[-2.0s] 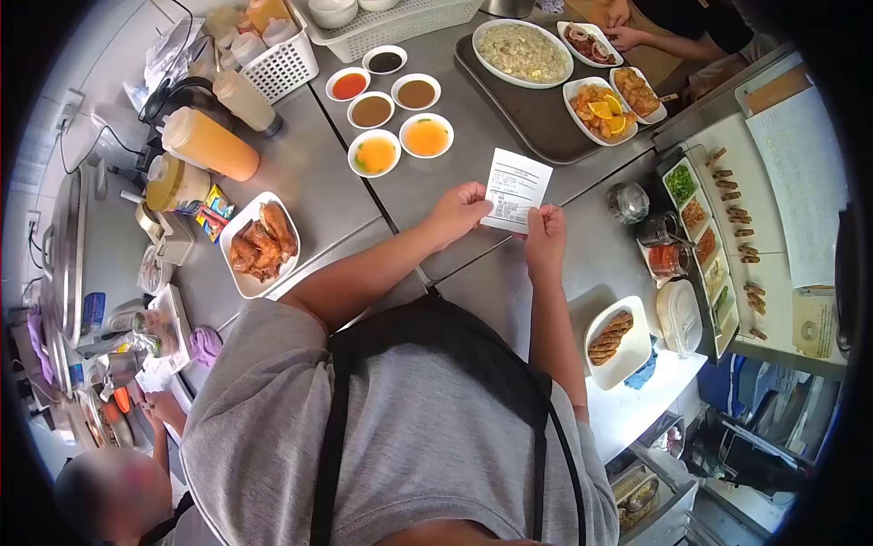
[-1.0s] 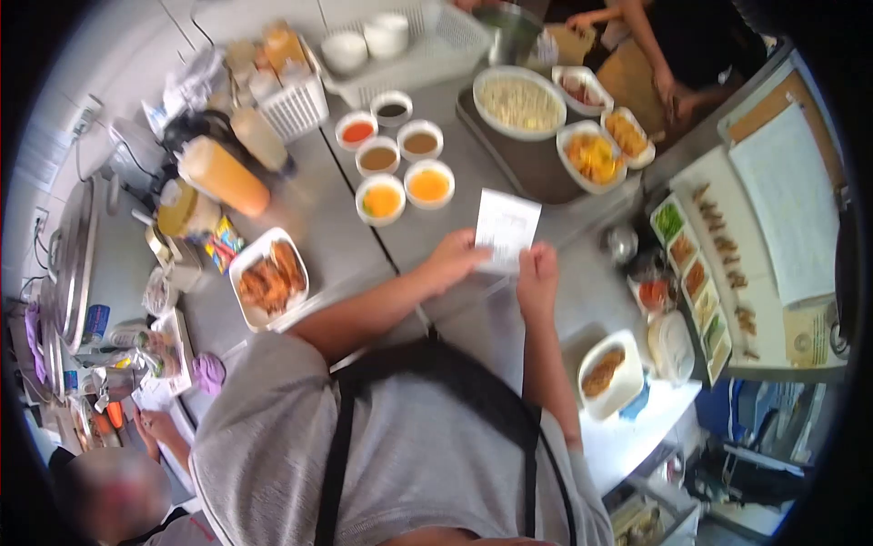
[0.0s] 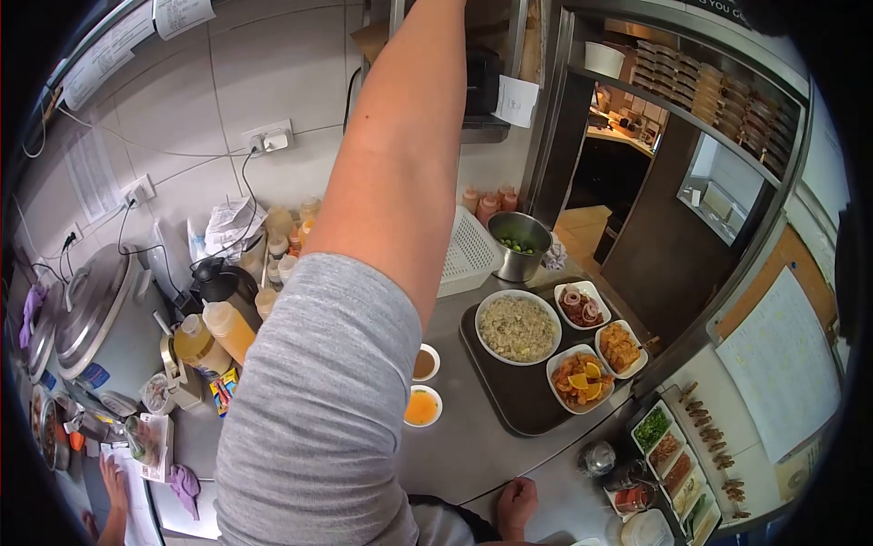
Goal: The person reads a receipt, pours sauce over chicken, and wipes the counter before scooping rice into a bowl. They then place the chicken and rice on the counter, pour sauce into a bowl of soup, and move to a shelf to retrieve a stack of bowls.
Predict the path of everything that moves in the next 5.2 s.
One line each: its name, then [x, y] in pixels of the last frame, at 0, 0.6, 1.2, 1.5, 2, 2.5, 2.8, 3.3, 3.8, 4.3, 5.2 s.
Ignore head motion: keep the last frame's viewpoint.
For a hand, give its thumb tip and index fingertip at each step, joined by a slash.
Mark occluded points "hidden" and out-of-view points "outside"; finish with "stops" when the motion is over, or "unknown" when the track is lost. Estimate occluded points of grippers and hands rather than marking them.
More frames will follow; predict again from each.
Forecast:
white paper receipt: [507, 18] outside outside outside outside outside outside hidden hidden hidden hidden
left hand: outside outside [349, 25]/[355, 27] [321, 51]/[333, 74] [228, 3]/[239, 10] [235, 3]/[241, 10] [260, 18]/[267, 31] [317, 39]/[326, 41] [332, 43]/[321, 70] [365, 178]/[378, 193] [186, 389]/[192, 384]

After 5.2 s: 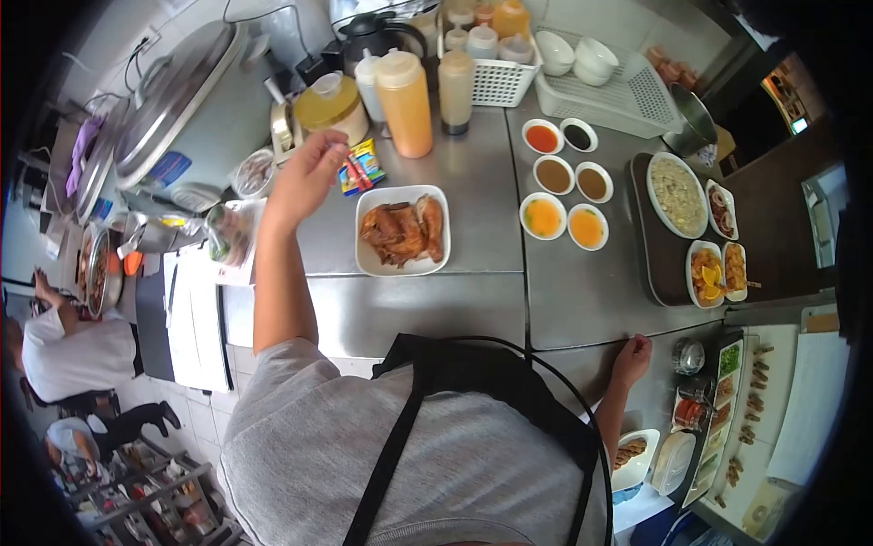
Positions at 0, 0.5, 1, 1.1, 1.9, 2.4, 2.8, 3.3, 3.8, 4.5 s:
square white dish of roast chicken: [402, 231] [404, 231] [431, 231] stops
squeeze bottle of brown sauce: [456, 91] [456, 91] [456, 91] [456, 91] [465, 76] [460, 153] [489, 153] [498, 148] [462, 123] [450, 113]
purple wiping cloth: [269, 288] [269, 288] [269, 288] [269, 288] [269, 288] [269, 288] [269, 288] [269, 288] [270, 276] [302, 211]
left hand: [343, 148]/[346, 143] [368, 257]/[378, 247] [390, 255]/[400, 236] [388, 256]/[399, 235] [382, 256]/[393, 232] [389, 255]/[396, 238] [387, 255]/[398, 240] [387, 253]/[398, 238] [281, 286]/[267, 271] [312, 225]/[306, 213]
right hand: [635, 339]/[636, 338] [632, 338]/[634, 338] [591, 260]/[593, 255] [562, 234]/[564, 227] [439, 88]/[469, 63] [475, 167]/[445, 132] [471, 168]/[444, 161] [479, 166]/[455, 158] [462, 146]/[452, 105] [481, 151]/[499, 126]

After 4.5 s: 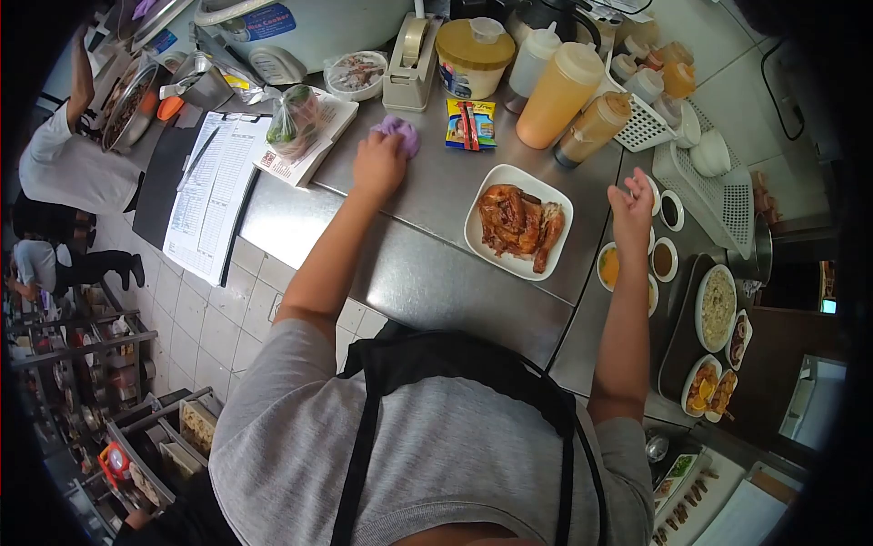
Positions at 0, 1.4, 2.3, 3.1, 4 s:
square white dish of roast chicken: [518, 222] [502, 231] [504, 223] [487, 225] [487, 214]
purple wiping cloth: [394, 136] [560, 253] [527, 289] [556, 269] [537, 276]
left hand: [402, 157]/[401, 142] [475, 190]/[474, 189] [449, 200]/[448, 197] [433, 201]/[436, 202] [449, 245]/[444, 205]
right hand: [612, 187]/[634, 173] [560, 210]/[554, 206] [555, 249]/[530, 234] [566, 226]/[547, 217] [555, 243]/[539, 227]

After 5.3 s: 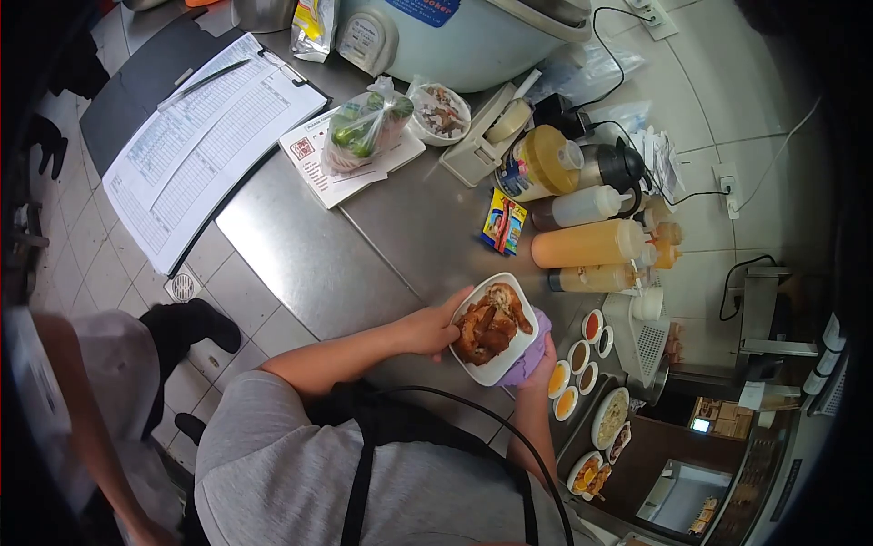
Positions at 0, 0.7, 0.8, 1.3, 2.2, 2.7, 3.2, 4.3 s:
purple wiping cloth: [528, 352] [530, 311] stops
left hand: [451, 331]/[466, 289] [460, 330]/[466, 288] [465, 329]/[467, 287] [475, 321]/[476, 296] [420, 314]/[432, 302] [439, 317]/[456, 327] [439, 341]/[447, 358] [446, 338]/[454, 357]
right hand: [548, 332]/[530, 315] [549, 289]/[553, 279] [553, 275]/[554, 264] [599, 172]/[600, 156] [599, 263]/[596, 232] [600, 337]/[601, 319] [480, 430]/[490, 421] outside

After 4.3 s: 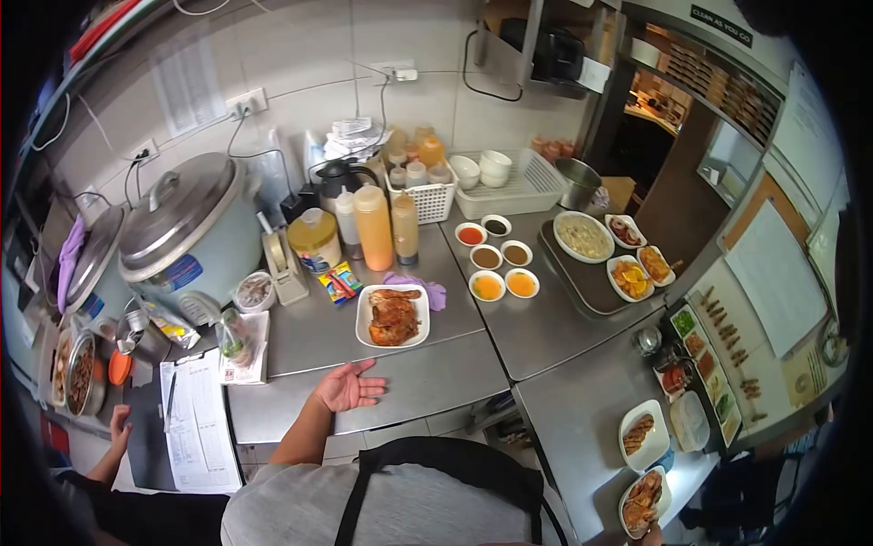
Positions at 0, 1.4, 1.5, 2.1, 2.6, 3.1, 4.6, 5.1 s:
right hand: [628, 532]/[643, 521] [611, 459]/[621, 454] [596, 449]/[610, 436] [521, 368]/[545, 354] [523, 364]/[546, 347] [524, 365]/[548, 347] unknown

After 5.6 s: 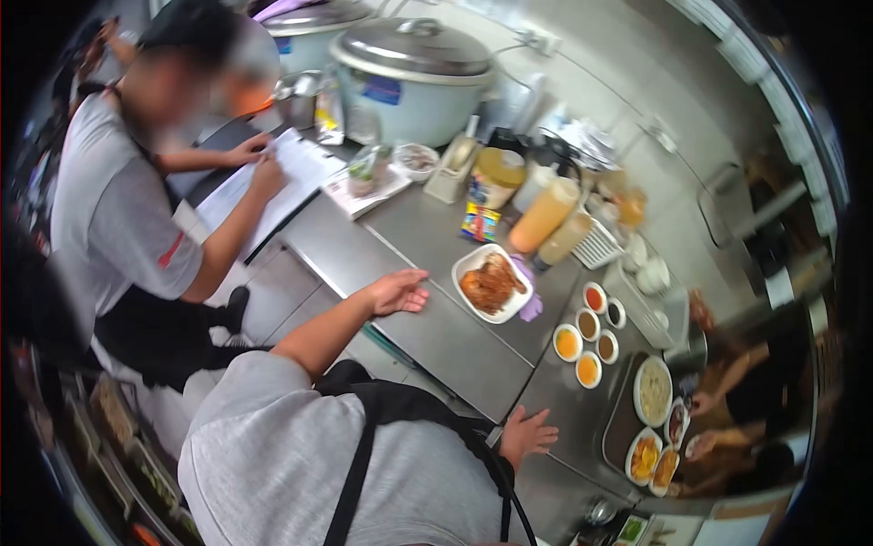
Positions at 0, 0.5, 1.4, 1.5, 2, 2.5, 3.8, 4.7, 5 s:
small white bowl: [653, 276] [653, 276] [653, 276] [653, 276] [655, 275] [663, 251] [495, 188] [472, 188] [448, 175]
black clipboard with forms and pen: [266, 191] [266, 191] [266, 191] [266, 191] [266, 191] [266, 191] [266, 191] [250, 177] [247, 177]
left hand: [418, 276]/[427, 276] [417, 292]/[412, 307] [374, 251]/[378, 258] [386, 254]/[388, 259] [362, 258]/[362, 263] [346, 188]/[348, 191] [426, 25]/[413, 25] [194, 206]/[207, 208] [196, 205]/[201, 208]
right hand: [521, 410]/[550, 414] [520, 411]/[549, 412] [638, 269]/[640, 273] [637, 260]/[642, 262] [625, 255]/[628, 256] [664, 246]/[658, 256] [465, 166]/[475, 166] [450, 177]/[458, 173] [434, 169]/[442, 168]

